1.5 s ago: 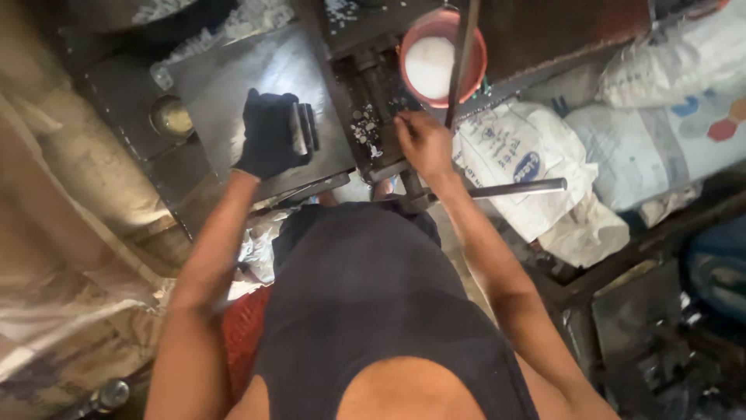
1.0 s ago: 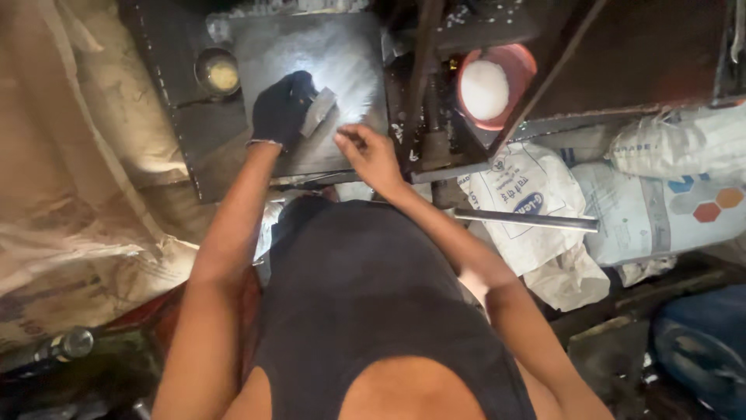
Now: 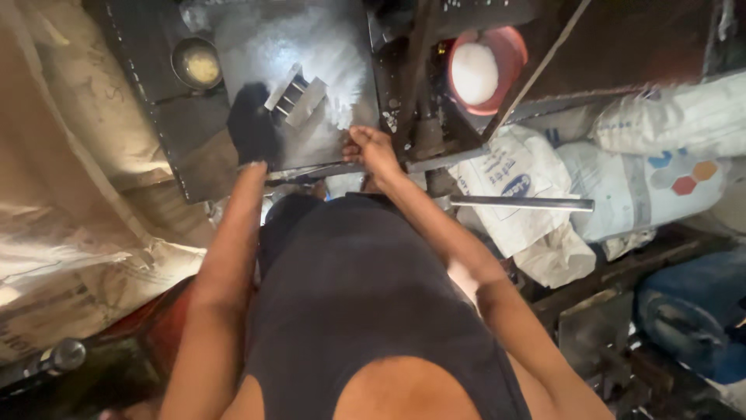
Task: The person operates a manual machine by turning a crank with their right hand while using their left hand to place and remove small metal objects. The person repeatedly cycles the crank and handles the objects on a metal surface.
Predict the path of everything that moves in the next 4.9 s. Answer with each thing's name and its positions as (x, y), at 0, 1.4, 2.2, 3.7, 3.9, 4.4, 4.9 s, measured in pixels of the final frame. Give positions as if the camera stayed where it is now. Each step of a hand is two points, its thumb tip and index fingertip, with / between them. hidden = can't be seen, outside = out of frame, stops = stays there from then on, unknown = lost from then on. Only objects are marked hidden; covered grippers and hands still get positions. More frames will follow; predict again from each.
steel mold half with guide pins: (286, 91) (286, 91) (286, 91) (392, 18) (401, 18) (382, 25) (366, 31)
flat steel mold half: (308, 103) hidden (334, 128) (390, 31) (397, 26) hidden hidden
steel T-bar crank handle: (450, 201) (450, 201) (450, 201) (450, 201) (450, 201) (450, 201) (414, 200)
left hand: (266, 103)/(265, 87) (387, 78)/(371, 45) (328, 153)/(313, 134) (391, 47)/(367, 20) (396, 33)/(380, 10) (384, 46)/(380, 31) (318, 133)/(320, 127)
right hand: (352, 127)/(346, 129) (442, 123)/(446, 123) (350, 148)/(358, 114) (452, 111)/(456, 112) (448, 108)/(451, 112) (445, 109)/(448, 113) (455, 184)/(464, 174)

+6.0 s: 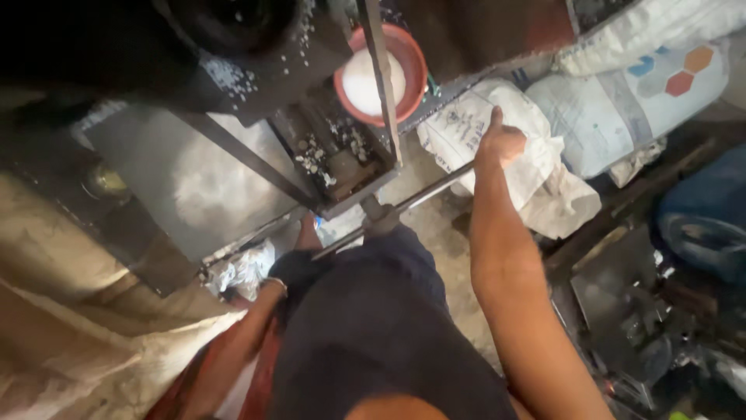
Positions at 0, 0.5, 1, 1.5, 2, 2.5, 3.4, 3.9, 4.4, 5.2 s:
steel T-bar crank handle: (382, 218) (395, 215) (395, 215) (395, 215) (395, 215) (395, 215) (395, 215) (395, 215) (387, 214) (417, 200)
left hand: (321, 282)/(318, 274) (333, 176)/(327, 159) (332, 160)/(336, 157) (333, 153)/(342, 154) (335, 156)/(341, 154) (334, 158)/(344, 159) (333, 162)/(339, 156) (335, 196)/(326, 180) (337, 272)/(319, 267) (343, 261)/(335, 261)
right hand: (494, 108)/(493, 134) (518, 106)/(517, 107) unknown

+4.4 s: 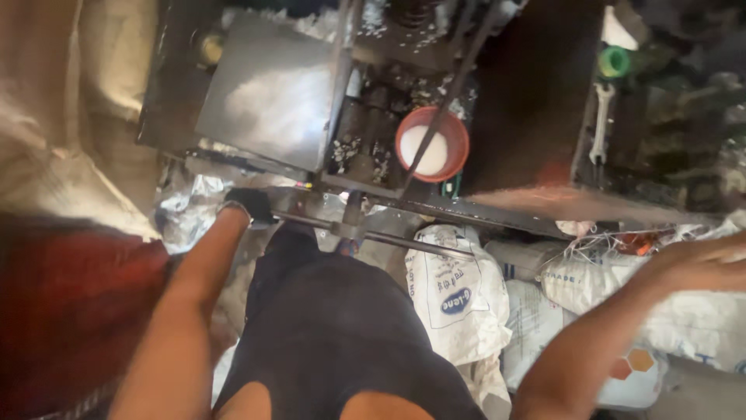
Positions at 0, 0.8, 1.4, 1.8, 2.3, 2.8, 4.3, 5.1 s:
steel mold half with guide pins: (354, 79) (354, 79) (354, 79) (354, 79) (360, 72) (365, 65) (295, 72) (287, 75)
flat steel mold half: hidden hidden (373, 56) (373, 56) (369, 57) (366, 57) (268, 44) (281, 75)
steel T-bar crank handle: (350, 231) (377, 243) (377, 248) (370, 239) (370, 245) stops
left hand: (274, 220)/(268, 206) (288, 213)/(283, 209) (312, 160)/(324, 159) (294, 124)/(302, 125) (398, 101)/(393, 79) (363, 89)/(353, 55) (290, 90)/(271, 58) (246, 127)/(252, 117)

